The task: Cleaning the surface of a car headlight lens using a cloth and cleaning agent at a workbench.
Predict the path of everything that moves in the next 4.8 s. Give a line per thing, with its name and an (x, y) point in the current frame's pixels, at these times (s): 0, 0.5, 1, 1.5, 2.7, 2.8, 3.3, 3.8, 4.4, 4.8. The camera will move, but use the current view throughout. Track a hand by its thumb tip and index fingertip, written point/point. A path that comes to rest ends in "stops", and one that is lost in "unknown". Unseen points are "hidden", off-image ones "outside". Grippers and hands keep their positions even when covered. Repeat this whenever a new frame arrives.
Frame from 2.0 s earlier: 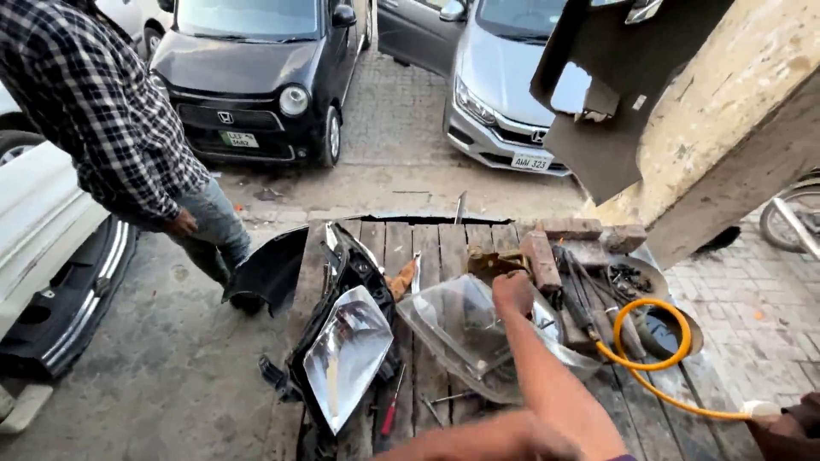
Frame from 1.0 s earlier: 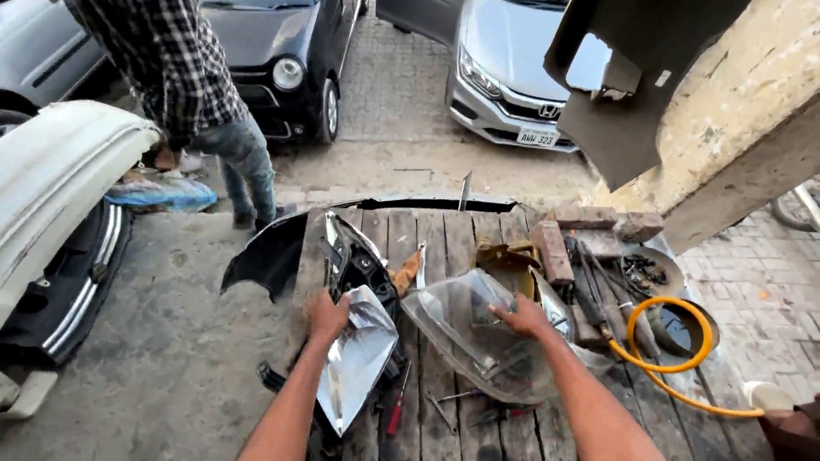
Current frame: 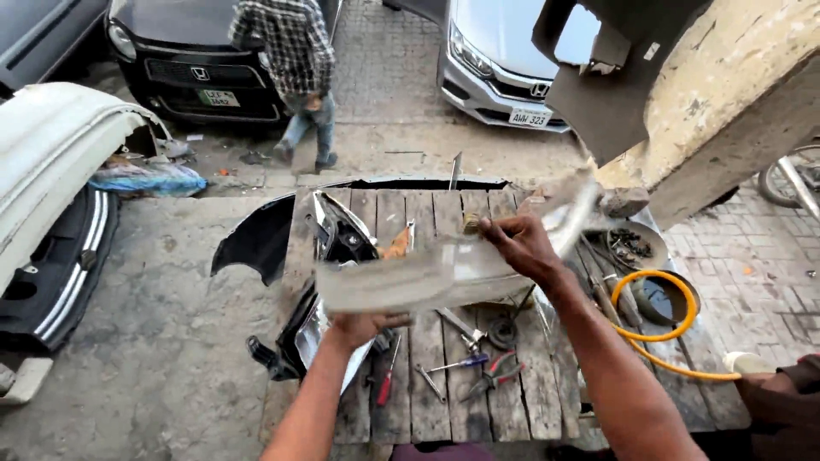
large clear headlight lens: (448, 269) (425, 292) (416, 311) (413, 303) (445, 351) (445, 350) (434, 359) stops
triangular chrome headlight reflector insert: (337, 218) (337, 218) (337, 218) (337, 218) (337, 218) (337, 218) (335, 219) (336, 226) (332, 170) (382, 228)
left hand: (359, 266)/(381, 269) (382, 321)/(376, 268) (368, 330)/(346, 270) (369, 333)/(331, 276) (310, 307)/(294, 281) (302, 307)/(290, 283) (290, 322)/(284, 295) (285, 342)/(281, 307) (293, 326)/(275, 307) (372, 225)/(363, 229)
right hand: (473, 222)/(503, 253) (469, 260)/(492, 222) (464, 280)/(466, 256) (494, 300)/(491, 301) (475, 334)/(476, 323) (474, 328)/(478, 322) (361, 216)/(364, 217) (356, 235)/(359, 233) (354, 171)/(357, 168) (411, 219)/(415, 221)

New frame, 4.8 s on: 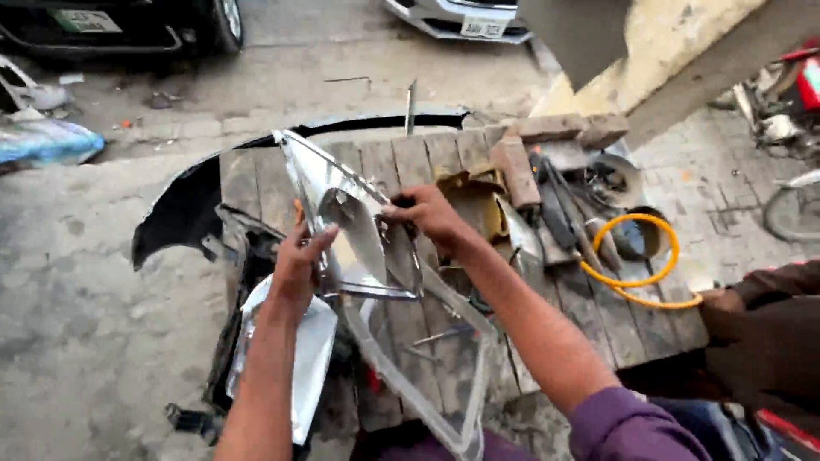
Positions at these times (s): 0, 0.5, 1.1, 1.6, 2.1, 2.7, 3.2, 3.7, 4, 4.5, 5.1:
triangular chrome headlight reflector insert: (348, 224) (453, 217) (429, 236) (398, 249) (355, 248) (324, 237) (245, 235) (243, 229) (290, 203) (286, 176) (280, 152)
small ribbed clear lens insert: (525, 250) (523, 255) (550, 227) (438, 195) (450, 270) (418, 321) (424, 306) stops
orange-brown cloth: (300, 211) (300, 211) (300, 211) (300, 211) (300, 211) (300, 211) (318, 298) (318, 169) (311, 152) (305, 249) (301, 197)
left hand: (335, 224)/(323, 224) (436, 205)/(425, 203) (410, 223)/(398, 225) (382, 242)/(370, 245) (326, 244)/(318, 242) (295, 237)/(292, 247) (226, 228)/(225, 236) (226, 223)/(226, 239) (260, 185)/(257, 194) (309, 187)/(306, 213) (293, 152)/(276, 156)
right hand: (383, 206)/(386, 205) (506, 236)/(528, 231) (546, 208)/(555, 210) (452, 226)/(458, 203) (450, 249)/(455, 247) (419, 280)/(421, 277) (331, 214)/(337, 214) (347, 146)/(348, 142) (370, 104)/(374, 52) (311, 205)/(304, 171) (299, 150)/(296, 127)

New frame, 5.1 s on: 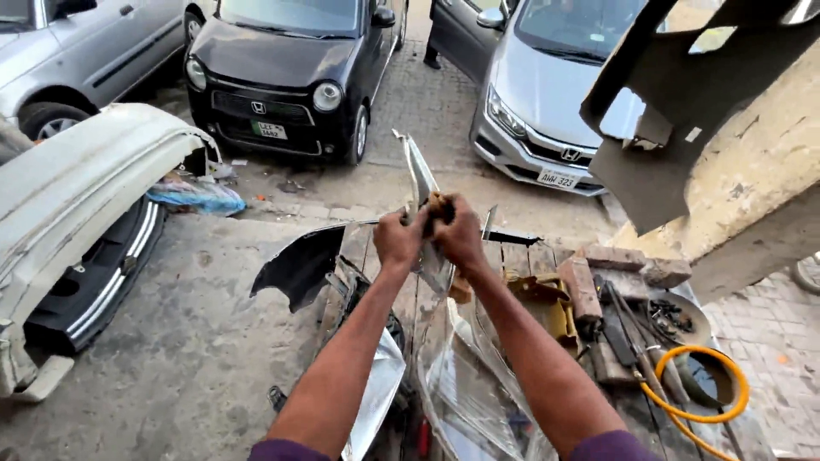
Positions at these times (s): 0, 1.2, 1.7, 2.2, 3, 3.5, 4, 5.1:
triangular chrome headlight reflector insert: (425, 211) (307, 217) (298, 214) (341, 199) (465, 278) (486, 296) (465, 263) (482, 307)
orange-brown cloth: (446, 230) (334, 357) (299, 398) (343, 402) outside outside outside (539, 412)
left hand: (431, 214)/(414, 217) (308, 226)/(291, 227) (293, 213)/(278, 213) (336, 202)/(319, 202) (470, 290)/(435, 280) (486, 303)/(455, 303) (472, 270)/(450, 284) (479, 268)/(462, 301)
right hand: (433, 215)/(435, 200) (345, 266)/(344, 245) (340, 286)/(341, 281) (353, 302)/(358, 296) (492, 359)/(487, 360) (485, 376)/(480, 360) (453, 339)/(452, 315) (492, 288)/(491, 264)

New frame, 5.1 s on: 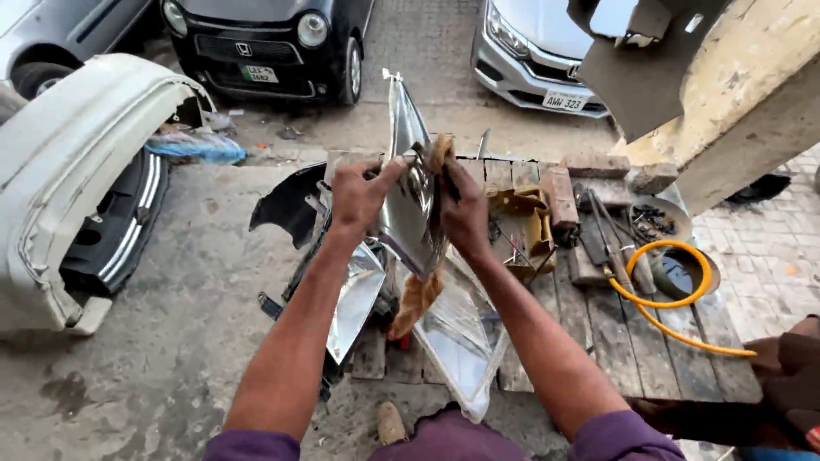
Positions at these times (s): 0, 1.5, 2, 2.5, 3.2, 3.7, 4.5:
triangular chrome headlight reflector insert: (410, 192) (506, 109) (498, 123) (483, 121) (486, 124) (482, 101) (445, 112)
orange-brown cloth: (427, 256) (475, 237) (478, 248) (494, 224) (460, 245) (455, 241) (461, 248)
left hand: (403, 154)/(392, 188) (508, 103)/(489, 126) (494, 107)/(476, 139) (483, 96)/(466, 124) (481, 111)/(460, 141) (480, 93)/(457, 126) (439, 92)/(429, 129)
right hand: (436, 184)/(435, 162) (499, 185)/(506, 146) (514, 169)/(507, 156) (536, 143)/(526, 155) (487, 191)/(484, 163) (486, 192)/(480, 169) (483, 210)/(482, 206)

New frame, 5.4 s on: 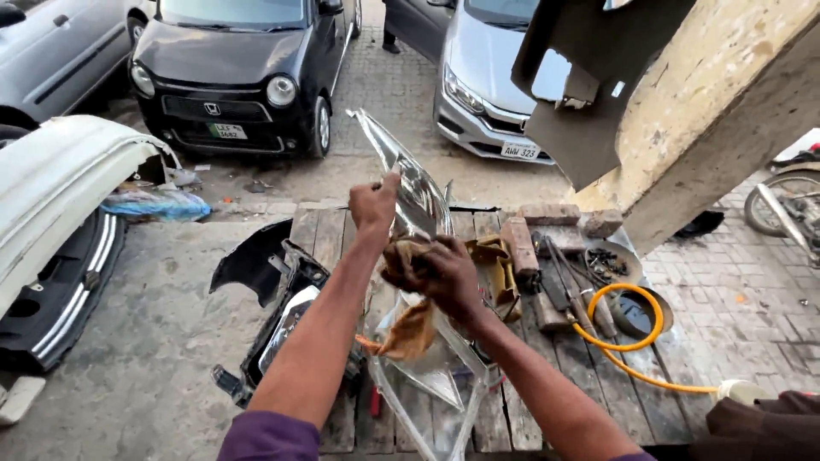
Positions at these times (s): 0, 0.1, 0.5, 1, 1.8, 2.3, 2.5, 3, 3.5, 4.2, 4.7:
triangular chrome headlight reflector insert: (413, 192) (414, 191) (430, 211) (417, 227) (404, 261) (408, 258) (399, 236) (393, 209) (406, 207) (398, 203) (410, 241)
orange-brown cloth: (410, 295) (417, 272) (421, 269) (408, 311) (426, 296) (428, 280) (429, 299) (406, 291) (417, 302) (403, 316) (422, 274)
left hand: (402, 177)/(396, 203) (404, 182)/(395, 209) (432, 207)/(415, 231) (416, 216)/(394, 239) (414, 234)/(397, 246) (411, 228)/(398, 231) (396, 207)/(385, 209) (397, 207)/(379, 234) (410, 210)/(396, 236) (389, 190)/(379, 217) (397, 209)/(388, 246)
right hand: (425, 258)/(421, 263) (459, 239)/(444, 233) (457, 197)/(456, 172) (413, 262)/(407, 228) (415, 213)/(413, 190) (422, 211)/(421, 189) (418, 224)/(421, 209) (421, 226)/(439, 213) (409, 256)/(399, 223) (406, 283)/(408, 280) (421, 209)/(421, 202)

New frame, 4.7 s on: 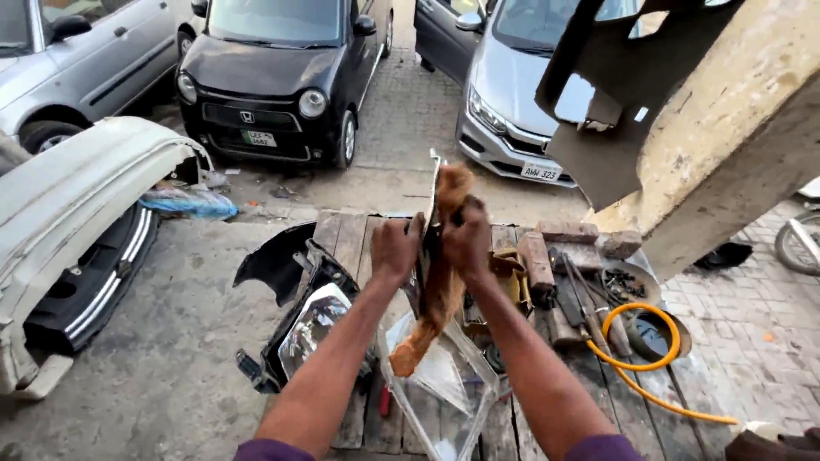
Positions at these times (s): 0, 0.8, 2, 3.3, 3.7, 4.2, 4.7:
triangular chrome headlight reflector insert: (429, 243) (417, 241) (404, 213) (368, 189) (351, 188) (382, 200) (374, 185)
orange-brown cloth: (439, 275) (436, 304) (436, 276) (440, 300) (459, 305) (410, 295) (409, 308)
left hand: (419, 212)/(408, 247) (407, 206)/(402, 236) (400, 195)/(392, 209) (342, 177)/(347, 198) (335, 172)/(336, 200) (379, 194)/(373, 222) (366, 180)/(362, 205)
right hand: (442, 214)/(442, 207) (432, 215)/(427, 223) (428, 217)/(425, 202) (451, 241)/(456, 240) (452, 241)/(461, 238) (395, 250)/(420, 212) (415, 300)/(410, 263)

